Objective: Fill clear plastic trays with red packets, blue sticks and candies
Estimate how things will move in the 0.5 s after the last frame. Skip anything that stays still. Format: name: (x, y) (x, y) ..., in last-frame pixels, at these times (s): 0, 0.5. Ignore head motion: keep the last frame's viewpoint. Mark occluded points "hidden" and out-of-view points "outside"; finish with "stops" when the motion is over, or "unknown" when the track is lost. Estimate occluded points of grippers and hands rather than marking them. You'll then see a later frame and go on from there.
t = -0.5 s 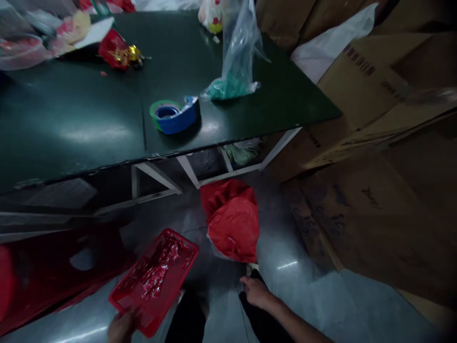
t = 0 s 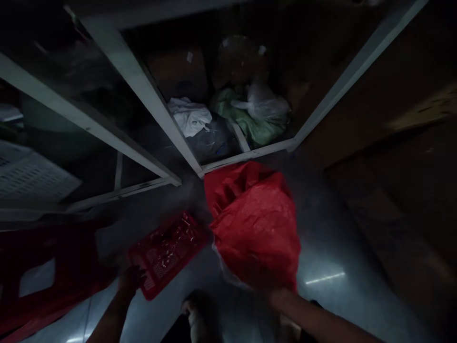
large red plastic bag: (258, 213) (264, 202)

